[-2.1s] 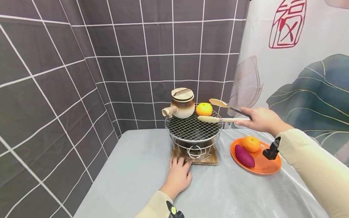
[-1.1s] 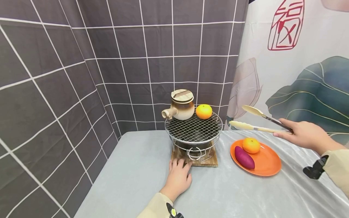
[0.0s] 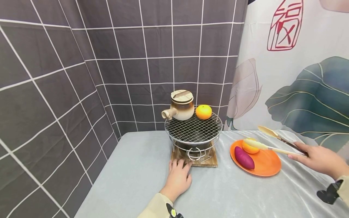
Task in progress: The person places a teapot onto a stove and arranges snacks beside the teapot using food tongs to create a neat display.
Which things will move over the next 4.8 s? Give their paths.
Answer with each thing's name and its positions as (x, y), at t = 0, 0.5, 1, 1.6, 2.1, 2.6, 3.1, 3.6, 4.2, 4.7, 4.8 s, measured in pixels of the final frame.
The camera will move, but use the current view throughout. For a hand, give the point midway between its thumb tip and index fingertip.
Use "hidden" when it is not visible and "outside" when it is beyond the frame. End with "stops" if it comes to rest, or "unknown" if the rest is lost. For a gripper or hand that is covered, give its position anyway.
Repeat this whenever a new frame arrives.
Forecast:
food tongs with cream tips: (276, 150) (274, 156) (273, 158) (273, 159) (273, 159) (274, 152) (274, 145) (273, 140) (266, 134) (260, 128) (258, 127)
orange mandarin: (251, 146) (251, 146) (251, 146) (251, 146) (251, 146) (251, 140) (251, 133) (249, 129) (242, 124) (235, 119) (232, 118)
right hand: (298, 150) (295, 157) (294, 158) (293, 160) (293, 160) (294, 153) (295, 145) (294, 139) (286, 132) (279, 127) (278, 125)

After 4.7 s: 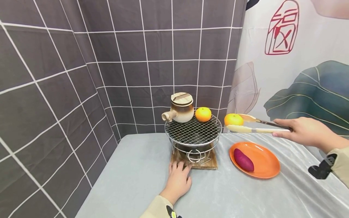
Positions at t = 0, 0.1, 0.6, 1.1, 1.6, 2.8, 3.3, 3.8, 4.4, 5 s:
food tongs with cream tips: (258, 130) (257, 129) (247, 128) (238, 130) (235, 133) (245, 131) (262, 141) (267, 156) (269, 168) (269, 171)
orange mandarin: (234, 121) (232, 120) (222, 121) (213, 123) (211, 125) stops
right hand: (278, 128) (276, 127) (264, 126) (255, 127) (252, 129) (265, 126) (282, 138) (288, 154) (289, 168) (288, 172)

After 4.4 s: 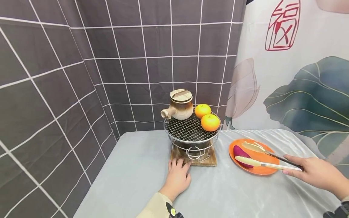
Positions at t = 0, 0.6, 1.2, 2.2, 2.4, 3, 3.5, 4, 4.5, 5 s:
food tongs with cream tips: (268, 165) (268, 168) (269, 168) (274, 141) (274, 134) (263, 119) (251, 115) (234, 116) (220, 121) (212, 129)
purple sweet potato: (243, 157) (241, 154) (242, 155) (244, 128) (243, 122) (231, 109) (220, 108) (204, 109) (193, 115) (186, 124)
right hand: (288, 164) (287, 169) (288, 169) (297, 141) (297, 133) (285, 116) (272, 113) (254, 114) (238, 118) (228, 126)

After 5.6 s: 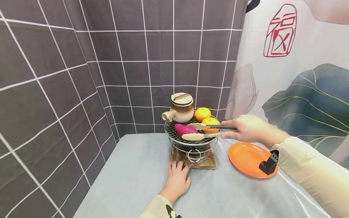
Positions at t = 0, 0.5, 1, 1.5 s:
food tongs with cream tips: (209, 135) (210, 134) (210, 134) (222, 126)
right hand: (225, 131) (225, 130) (225, 129) (241, 119)

